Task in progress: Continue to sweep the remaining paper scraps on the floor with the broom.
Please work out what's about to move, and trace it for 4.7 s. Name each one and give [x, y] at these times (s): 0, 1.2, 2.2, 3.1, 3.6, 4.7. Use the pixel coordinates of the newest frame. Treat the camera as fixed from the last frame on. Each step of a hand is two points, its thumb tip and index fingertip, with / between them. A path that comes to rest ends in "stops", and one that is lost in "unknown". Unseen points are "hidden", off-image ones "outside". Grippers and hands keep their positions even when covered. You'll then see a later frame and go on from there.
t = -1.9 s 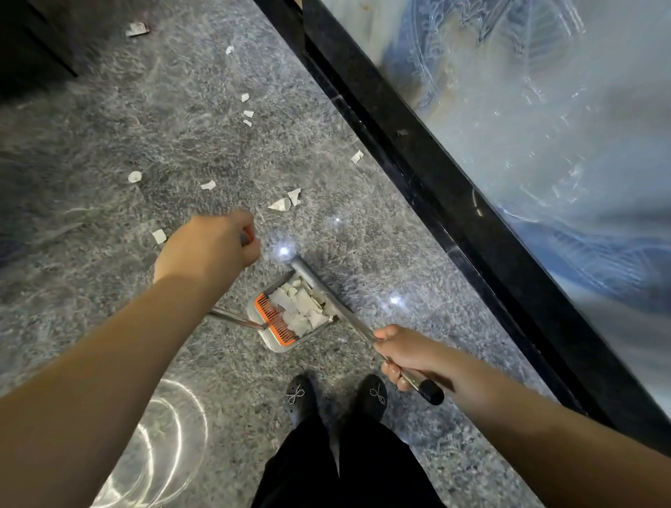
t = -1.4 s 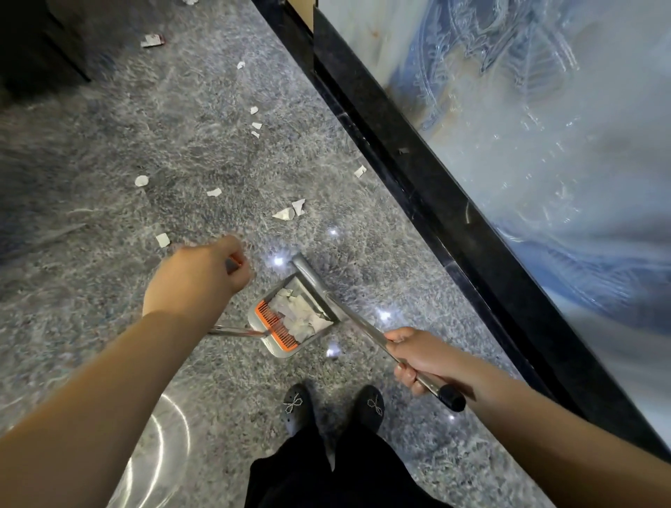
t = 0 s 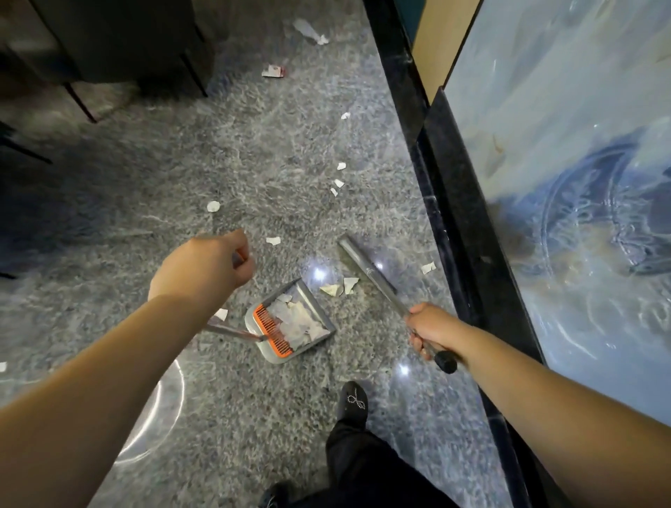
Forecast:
grey broom with metal handle: [384, 288] [257, 324] [160, 389] [126, 343] [113, 281] [36, 422]
grey long-handled dustpan with orange comb: [287, 323] [136, 396] [30, 444] outside outside outside
left hand: [251, 259]/[242, 264] [30, 359]/[15, 365] outside outside outside outside
right hand: [407, 318]/[404, 318] [293, 348]/[293, 339] [192, 411]/[195, 411] [156, 354]/[163, 346] [140, 277]/[152, 278] [73, 413]/[81, 409]

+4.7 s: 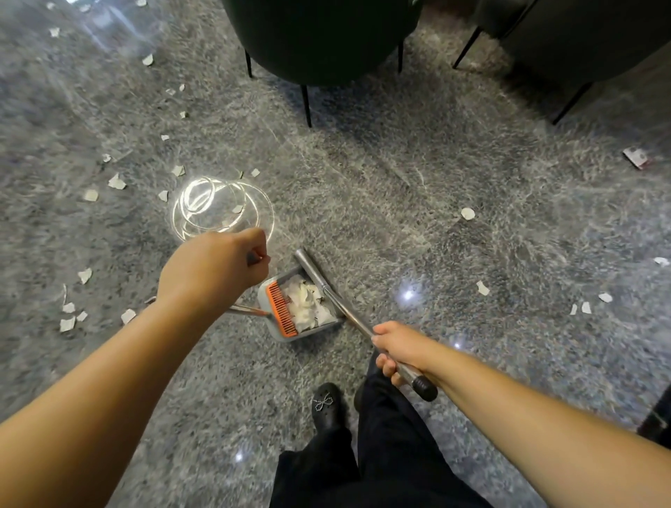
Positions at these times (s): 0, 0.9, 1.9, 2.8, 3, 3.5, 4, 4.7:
grey broom with metal handle: [344, 309] [427, 296] [596, 200] [559, 225] [574, 231] [629, 287] [565, 282] [643, 280]
grey long-handled dustpan with orange comb: [297, 306] [366, 304] [560, 174] [547, 166] [549, 175] [596, 201] [599, 207] [649, 204]
left hand: [263, 252]/[256, 251] [304, 243]/[299, 241] [546, 107]/[538, 107] [567, 95]/[561, 95] [559, 117]/[558, 112] [634, 155]/[638, 148] [652, 157]/[655, 151] outside
right hand: [375, 338]/[368, 331] [466, 338]/[456, 325] [624, 222]/[613, 220] [593, 259]/[581, 255] [591, 274]/[584, 268] [619, 324]/[614, 323] [554, 310]/[547, 309] [635, 314]/[620, 315]

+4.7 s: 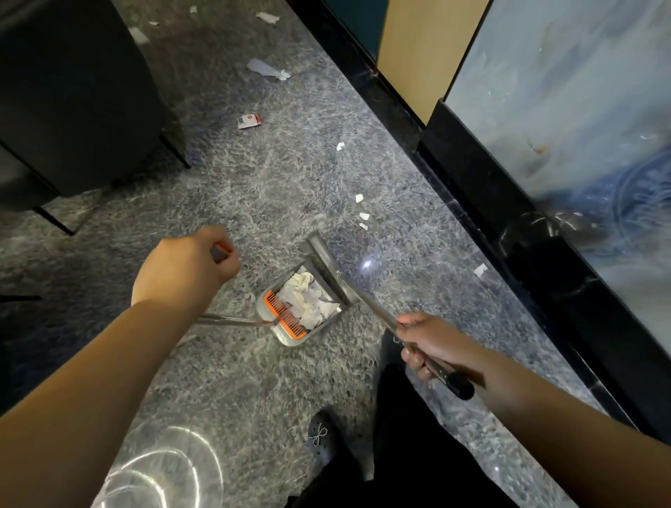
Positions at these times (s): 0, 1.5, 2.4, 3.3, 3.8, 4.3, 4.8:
grey broom with metal handle: [366, 299] [401, 159] [409, 163] [425, 176] [545, 201] [606, 220] [560, 225]
grey long-handled dustpan with orange comb: [300, 306] [369, 120] [347, 142] [384, 129] [511, 146] [561, 163] [564, 162]
left hand: [237, 251]/[229, 254] [354, 75]/[349, 74] [334, 70]/[329, 70] [367, 78]/[363, 73] [507, 104]/[499, 102] [579, 118]/[571, 114] [581, 116]/[574, 114]
right hand: [396, 333]/[392, 330] [430, 170]/[425, 173] [427, 188]/[423, 187] [442, 204]/[438, 202] [569, 233]/[562, 230] [625, 253]/[621, 252] [596, 255]/[577, 254]

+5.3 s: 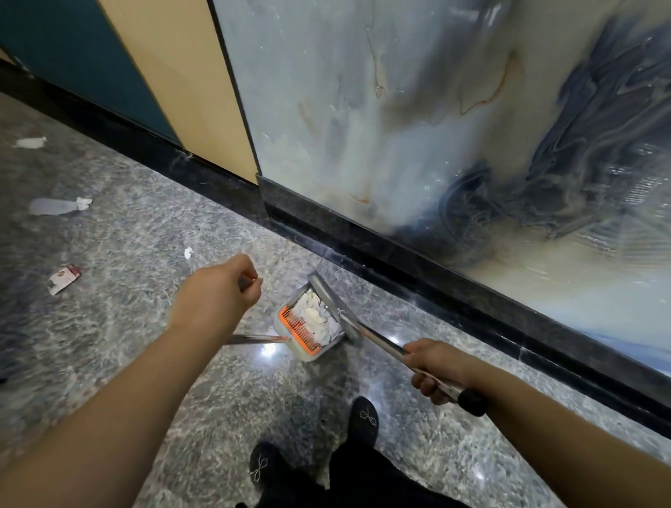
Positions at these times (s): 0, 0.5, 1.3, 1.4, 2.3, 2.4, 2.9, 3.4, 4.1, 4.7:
grey broom with metal handle: [369, 333] [213, 356] [70, 322] [82, 298] [78, 198] [74, 208] [25, 216] outside outside outside
grey long-handled dustpan with orange comb: [308, 323] [116, 392] outside outside outside outside outside outside outside outside
small red and white carton: [64, 279] [64, 279] [64, 279] [64, 279] [64, 279] [64, 279] [64, 279] [64, 279] [64, 279] outside
tiny white paper scrap: [188, 252] [188, 252] [188, 252] [188, 252] [180, 270] [179, 272] hidden hidden hidden hidden
left hand: [259, 278]/[251, 281] [29, 374]/[19, 379] outside outside outside outside outside outside outside outside
right hand: [410, 362]/[400, 353] [260, 379]/[248, 371] [115, 328]/[112, 326] [121, 303]/[119, 300] [112, 200]/[111, 207] [104, 209]/[104, 216] [59, 207]/[57, 212] outside outside outside

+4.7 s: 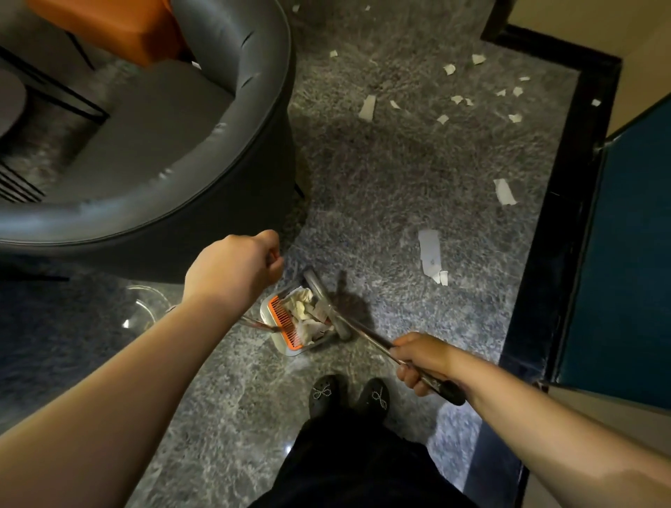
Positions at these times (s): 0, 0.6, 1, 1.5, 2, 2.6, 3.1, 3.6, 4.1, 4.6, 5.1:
grey broom with metal handle: [356, 327] [400, 306] [490, 269] [557, 225] [508, 214] [508, 187] [578, 120] [642, 96] [669, 82] [612, 87] [618, 52]
grey long-handled dustpan with orange comb: [298, 319] [317, 300] [409, 244] [486, 195] [493, 172] [490, 135] [532, 84] [595, 50] [628, 28] [625, 14] outside
small red and white carton: [351, 295] [347, 295] [439, 242] [511, 196] hidden hidden hidden hidden hidden hidden hidden
left hand: [281, 254]/[269, 256] [274, 242]/[264, 241] [373, 188]/[364, 183] [480, 130]/[473, 124] [492, 106]/[485, 101] [468, 82]/[465, 77] [496, 34]/[487, 32] [579, 5]/[575, 1] outside outside outside
right hand: [391, 353]/[395, 356] [429, 341]/[428, 337] [514, 309]/[521, 306] [577, 269]/[579, 268] [530, 243]/[531, 242] [533, 213]/[519, 215] [591, 153]/[600, 146] [664, 116]/[649, 121] outside [640, 103]/[631, 105] [643, 66]/[635, 68]

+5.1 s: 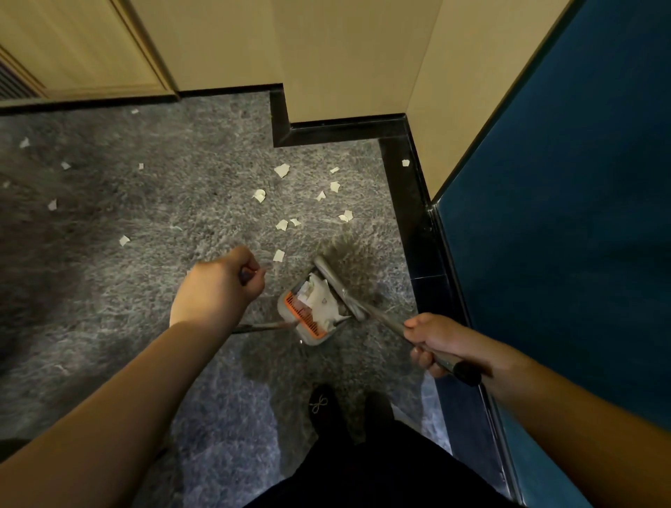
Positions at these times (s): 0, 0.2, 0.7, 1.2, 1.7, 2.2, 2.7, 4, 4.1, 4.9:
grey broom with metal handle: [372, 312] [370, 283] [388, 211] [424, 127] [428, 92] [411, 105] [386, 129] [290, 160] [283, 161] [259, 93]
grey long-handled dustpan with orange comb: [313, 308] [308, 274] [325, 208] [352, 143] [364, 106] [357, 97] [351, 100] [237, 145] [228, 147] [195, 86]
left hand: [260, 272]/[253, 271] [250, 255]/[243, 255] [273, 177]/[265, 178] [307, 102]/[301, 101] [317, 83]/[316, 76] [309, 78]/[305, 74] [316, 81]/[311, 78] [168, 133]/[163, 135] [159, 137]/[154, 139] [120, 94]/[111, 93]
right hand: [405, 332]/[400, 328] [401, 308]/[396, 307] [414, 229]/[411, 223] [446, 140]/[443, 138] [439, 107]/[438, 109] [418, 126]/[417, 126] [395, 153]/[393, 153] [310, 172]/[306, 172] [303, 170]/[299, 170] [285, 101]/[281, 100]

